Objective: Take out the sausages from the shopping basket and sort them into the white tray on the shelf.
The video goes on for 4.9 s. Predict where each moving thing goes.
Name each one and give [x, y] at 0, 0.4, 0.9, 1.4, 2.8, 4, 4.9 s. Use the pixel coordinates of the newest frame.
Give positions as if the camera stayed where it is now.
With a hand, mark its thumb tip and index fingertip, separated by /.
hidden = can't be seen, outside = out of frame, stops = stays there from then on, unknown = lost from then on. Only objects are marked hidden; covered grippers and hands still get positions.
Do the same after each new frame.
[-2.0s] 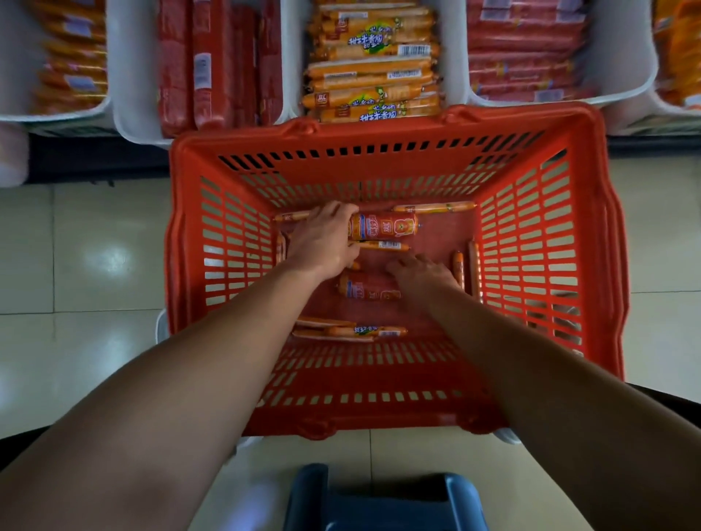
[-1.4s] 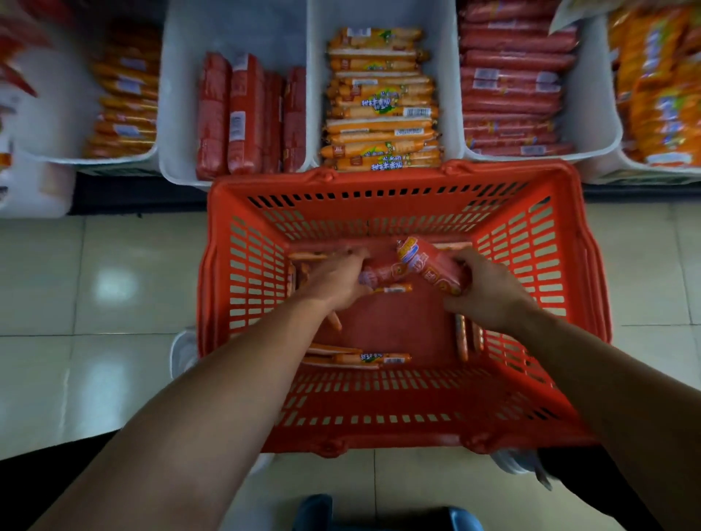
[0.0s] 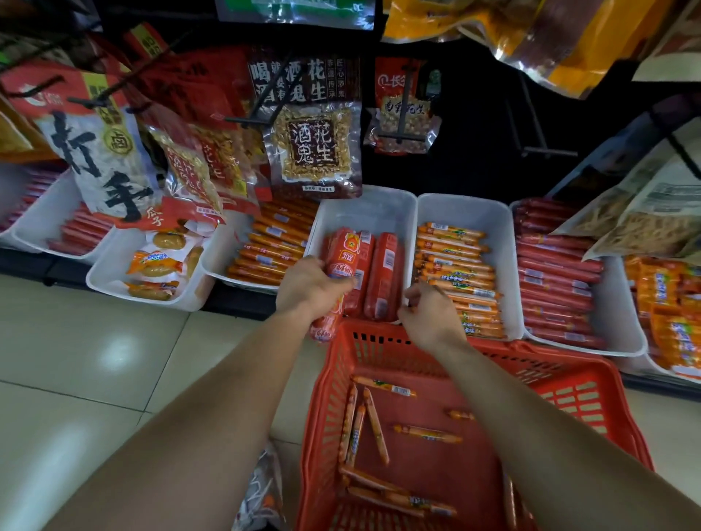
bunch of thin orange sausages: [365, 425] [365, 425] [365, 425] [365, 425] [397, 423] [414, 426] [396, 396]
bunch of thin orange sausages: [512, 500] [512, 500] [512, 500] [512, 500] [480, 451] [452, 441] [464, 429]
left hand: [357, 279]/[338, 277] [346, 271]/[334, 270] [430, 436]/[425, 429] [395, 467]/[395, 434] [391, 439]/[384, 422] [423, 432]/[414, 421] [405, 405]/[397, 389]
right hand: [402, 306]/[405, 297] [434, 323]/[434, 309] [507, 436]/[500, 420] [509, 478]/[520, 450] [486, 474]/[497, 462] [455, 461]/[457, 442] [467, 447]/[476, 437]

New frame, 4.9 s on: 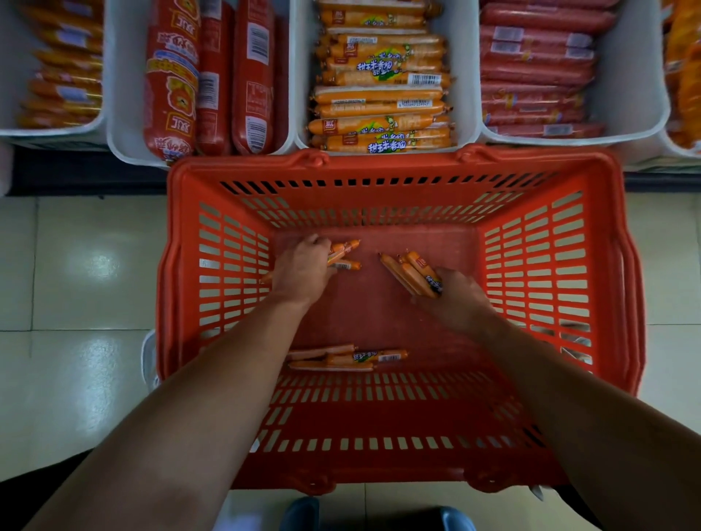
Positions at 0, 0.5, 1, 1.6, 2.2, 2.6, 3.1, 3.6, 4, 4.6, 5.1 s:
bunch of thin orange sausages: [331, 257] [347, 239] [248, 191] [259, 127] [389, 71] [382, 86] [382, 86] hidden hidden hidden hidden
bunch of thin orange sausages: [414, 277] [424, 265] [412, 91] [386, 77] [392, 108] [392, 108] [392, 108] hidden hidden hidden hidden
pair of thin orange sausages: hidden [309, 339] [309, 339] [309, 339] [309, 339] [309, 339] [309, 339] [309, 339] [324, 330] [330, 349] [335, 353]
pair of thin orange sausages: [353, 360] [353, 360] [353, 360] [353, 360] [353, 360] [353, 360] [353, 360] [353, 360] [353, 360] [378, 346] [396, 332]
left hand: [338, 266]/[327, 250] [361, 254]/[337, 259] [256, 195]/[249, 189] [263, 128]/[250, 139] [415, 78]/[407, 62] [356, 120]/[347, 70] [319, 310]/[310, 277] [311, 333]/[306, 309] [308, 324]/[311, 315] [323, 357]/[324, 337] [321, 360]/[325, 334]
right hand: [412, 297]/[424, 285] [423, 296]/[439, 288] [419, 146]/[436, 111] [416, 97]/[414, 12] [482, 122]/[481, 77] [478, 144]/[476, 102] [407, 298]/[400, 255] [369, 359]/[353, 340] [359, 360]/[369, 335] [367, 364]/[390, 344] [399, 345]/[404, 329]

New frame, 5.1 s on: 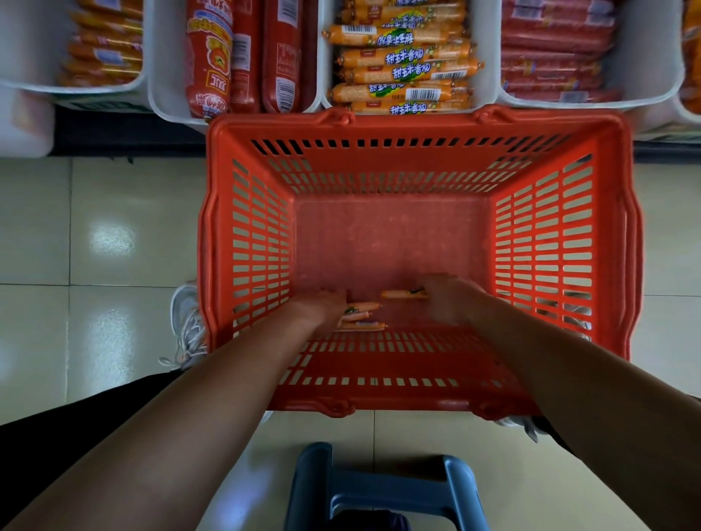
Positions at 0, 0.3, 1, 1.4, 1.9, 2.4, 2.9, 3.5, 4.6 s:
pair of thin orange sausages: [350, 311] [344, 280] [317, 212] [321, 211] [232, 110] [388, 30] [405, 16] hidden hidden
pair of thin orange sausages: [407, 294] [398, 303] [333, 290] [418, 256] [415, 42] outside hidden hidden hidden
left hand: [337, 318]/[340, 295] [337, 286]/[332, 280] [314, 228]/[307, 225] [315, 230]/[308, 217] [229, 145]/[227, 134] [370, 41]/[374, 7] [386, 49]/outside [405, 52]/[406, 16] [402, 43]/outside
right hand: [410, 305]/[415, 292] [397, 312]/[405, 302] [359, 287]/[352, 270] [449, 272]/[441, 259] [450, 58]/[437, 21] [522, 60]/[527, 18] [433, 61]/outside [430, 64]/[429, 21] [437, 42]/outside

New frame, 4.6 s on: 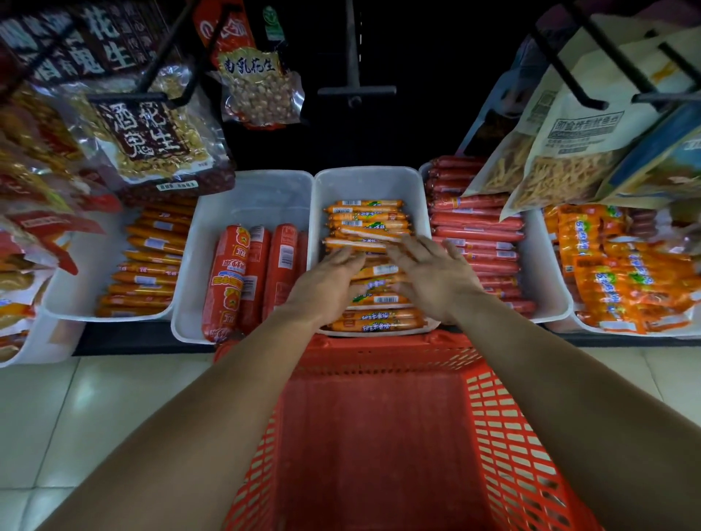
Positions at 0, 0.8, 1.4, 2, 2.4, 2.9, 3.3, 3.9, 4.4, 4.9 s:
left hand: [367, 282]/[364, 242] [373, 291]/[369, 252] [377, 268]/[369, 230] [369, 251]/[356, 217] [369, 248]/[343, 212] [374, 250]/[339, 221] [372, 265]/[346, 246] [367, 285]/[361, 267] [313, 279]/[320, 266] [299, 280]/[309, 270]
right hand: [392, 281]/[388, 241] [387, 296]/[388, 256] [388, 280]/[390, 242] [388, 267]/[398, 221] [412, 257]/[418, 218] [429, 266]/[435, 234] [423, 269]/[434, 233] [425, 277]/[435, 237] [359, 296]/[349, 272] [342, 319]/[322, 305]

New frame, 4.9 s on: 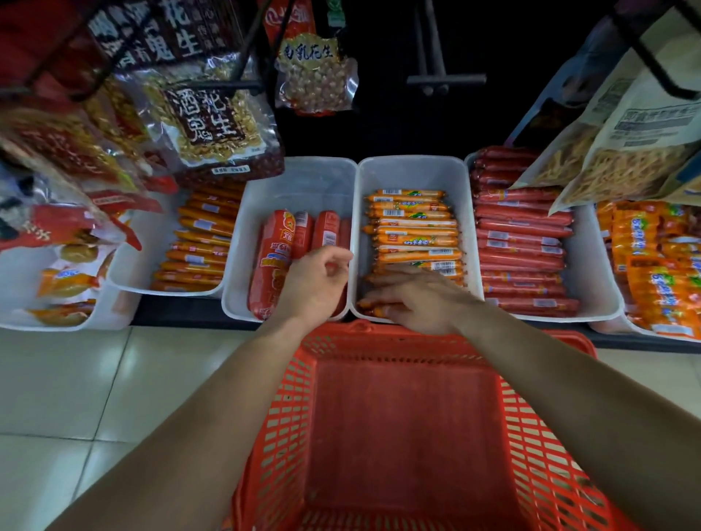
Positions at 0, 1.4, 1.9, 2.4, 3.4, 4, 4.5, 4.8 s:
left hand: [344, 266]/[354, 257] [438, 302]/[395, 261] [432, 272]/[383, 246] [424, 243]/[381, 223] [419, 211]/[397, 197] [415, 204]/[399, 191] [410, 201]/[399, 193] [405, 200]/[394, 201]
right hand: [383, 306]/[364, 292] [440, 292]/[442, 249] [441, 291]/[439, 245] [436, 273]/[445, 229] [432, 257]/[440, 218] [431, 258]/[440, 221] stops

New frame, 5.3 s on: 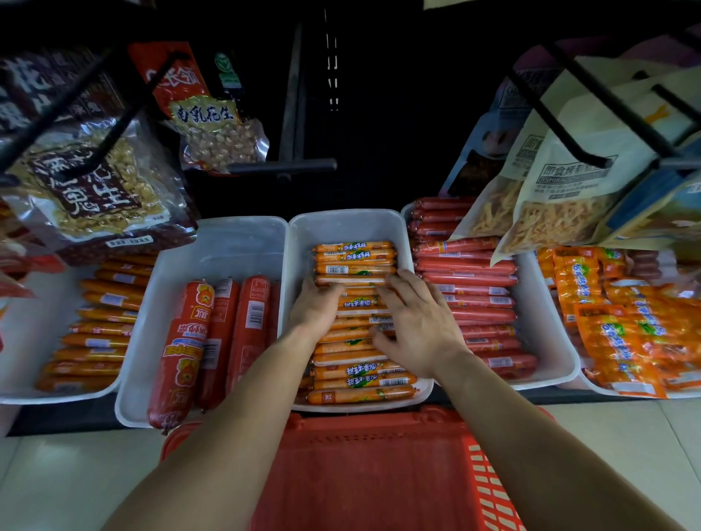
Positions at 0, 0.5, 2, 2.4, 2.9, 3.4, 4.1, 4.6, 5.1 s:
thick red sausage with cartoon label: [183, 351] [183, 351] [183, 351] [183, 351] [183, 351] [183, 351] [183, 351] [179, 349] [185, 328]
left hand: [348, 277]/[336, 277] [356, 317]/[333, 300] [374, 380]/[342, 333] [365, 340]/[341, 317] [349, 294]/[335, 289] [347, 271]/[334, 262] [351, 267]/[328, 243] [196, 369]/[180, 341] [211, 344]/[185, 320]
right hand: [370, 327]/[379, 281] [374, 324]/[382, 281] [393, 377]/[395, 326] [380, 349]/[386, 288] [376, 335]/[381, 285] [364, 321]/[373, 272] [367, 315]/[379, 269] [223, 383]/[230, 323] [235, 381]/[228, 334]

